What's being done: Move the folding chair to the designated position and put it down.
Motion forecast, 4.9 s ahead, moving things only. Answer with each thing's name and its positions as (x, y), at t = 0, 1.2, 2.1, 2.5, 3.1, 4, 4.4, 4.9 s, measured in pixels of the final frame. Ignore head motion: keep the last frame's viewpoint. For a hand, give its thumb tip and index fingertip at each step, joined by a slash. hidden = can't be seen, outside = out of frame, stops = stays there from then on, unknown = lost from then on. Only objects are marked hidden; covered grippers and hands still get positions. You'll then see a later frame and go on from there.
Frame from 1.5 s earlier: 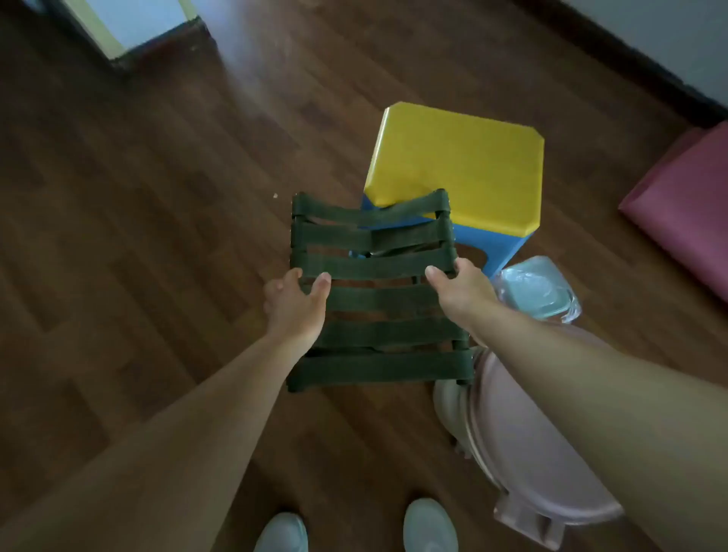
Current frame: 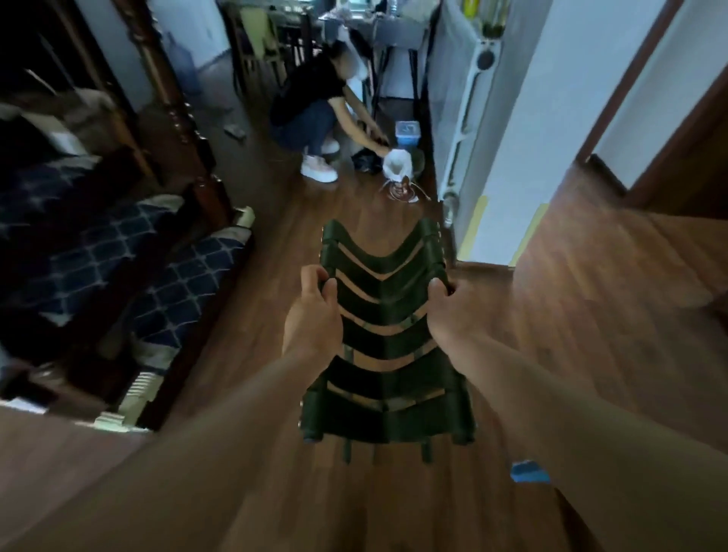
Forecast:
green folding chair: (384, 339) outside outside outside outside outside stops
right hand: (440, 271)/(441, 280) outside outside outside outside outside outside unknown

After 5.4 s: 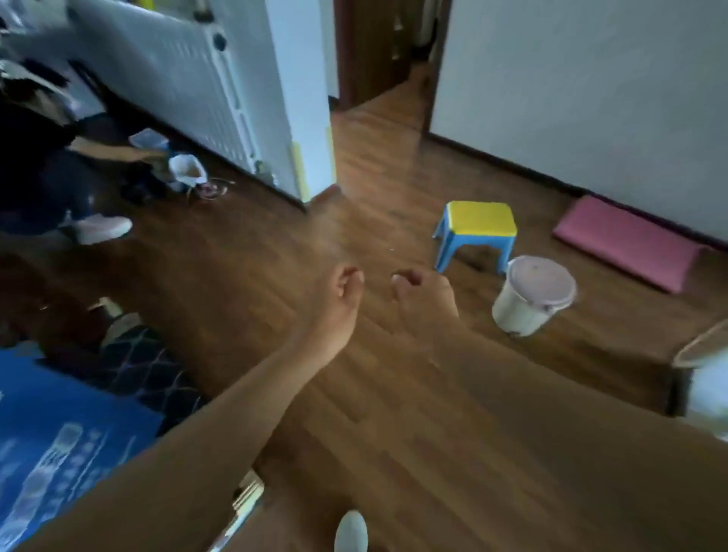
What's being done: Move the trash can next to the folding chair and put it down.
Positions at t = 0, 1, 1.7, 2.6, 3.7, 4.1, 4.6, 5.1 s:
trash can with pink lid: (532, 294) (532, 294) (533, 293) (520, 263) (395, 502) outside outside outside
left hand: (363, 269)/(367, 265) (581, 208)/(577, 218) (529, 268)/(518, 268) (521, 229)/(493, 233) outside outside unknown
right hand: (396, 276)/(387, 275) (637, 225)/(627, 229) (566, 272)/(574, 273) (554, 228)/(567, 230) (404, 476)/(378, 418) outside unknown

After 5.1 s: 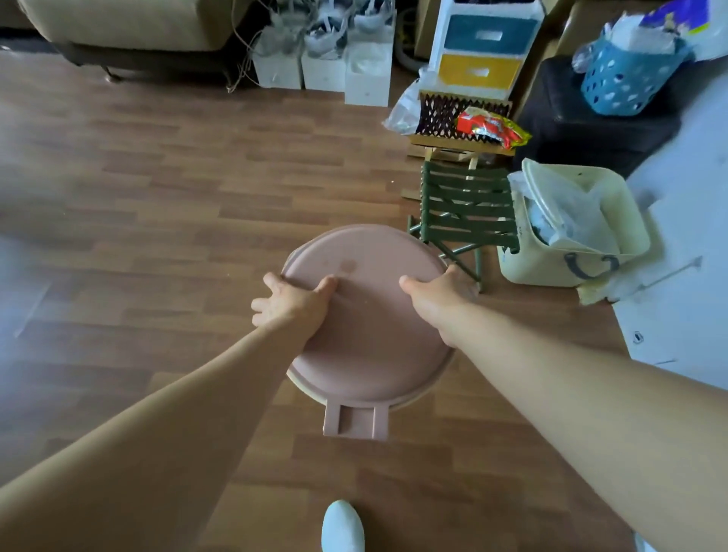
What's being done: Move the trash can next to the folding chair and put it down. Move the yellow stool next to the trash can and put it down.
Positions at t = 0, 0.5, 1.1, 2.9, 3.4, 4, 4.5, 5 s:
trash can with pink lid: (366, 316) (355, 274) (356, 260) hidden hidden hidden hidden hidden
left hand: (332, 273)/(280, 280) (332, 238)/(303, 242) (332, 232)/(319, 222) unknown
right hand: (406, 272)/(448, 266) (377, 233)/(404, 228) (379, 231)/(397, 220) unknown

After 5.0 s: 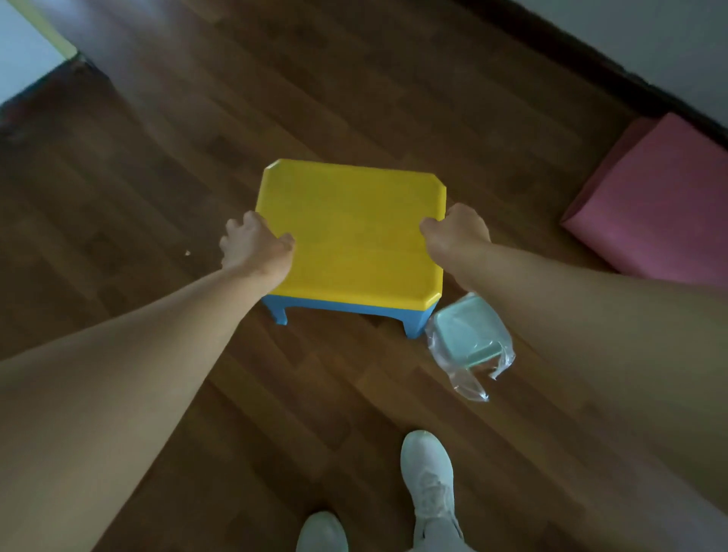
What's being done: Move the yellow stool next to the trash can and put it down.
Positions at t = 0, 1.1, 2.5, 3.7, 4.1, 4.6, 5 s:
yellow stool with blue legs: (353, 237) (322, 243) hidden hidden hidden hidden hidden
left hand: (285, 232)/(260, 224) (233, 192)/(181, 209) unknown
right hand: (428, 215)/(440, 225) (386, 170)/(428, 187) unknown

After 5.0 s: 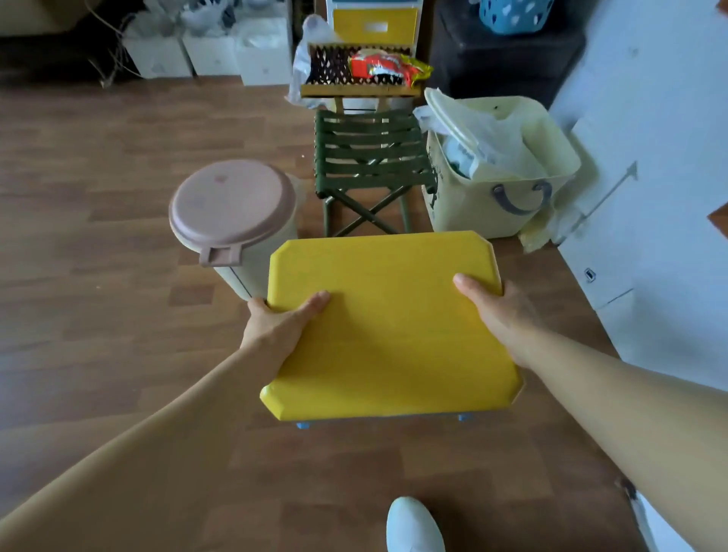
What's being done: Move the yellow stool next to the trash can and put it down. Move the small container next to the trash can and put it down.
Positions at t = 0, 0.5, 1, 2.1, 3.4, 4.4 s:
yellow stool with blue legs: (389, 327) (393, 323) (408, 307) stops
left hand: (324, 286)/(274, 297) (342, 288)/(302, 298) (384, 351)/(375, 307) (372, 52)/(353, 41) unknown
right hand: (457, 270)/(484, 282) (441, 277)/(467, 289) (393, 365)/(398, 317) (464, 18)/(483, 40) unknown

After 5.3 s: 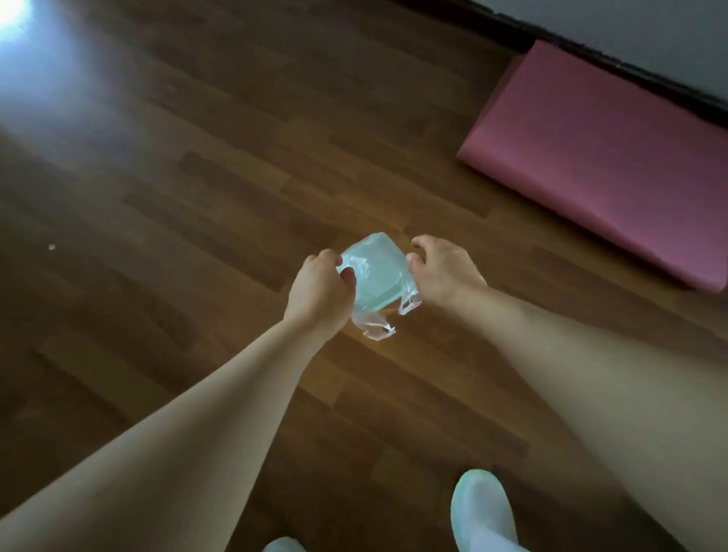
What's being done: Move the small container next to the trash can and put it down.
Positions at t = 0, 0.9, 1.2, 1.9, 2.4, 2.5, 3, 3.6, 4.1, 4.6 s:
small pale green container in clear bag: (375, 272) (357, 262) (305, 228) hidden hidden hidden hidden hidden hidden hidden
left hand: (343, 262)/(340, 260) (341, 260)/(340, 254) (284, 192)/(275, 216) unknown
right hand: (411, 250)/(411, 243) (365, 238)/(390, 223) (316, 188)/(355, 173) unknown

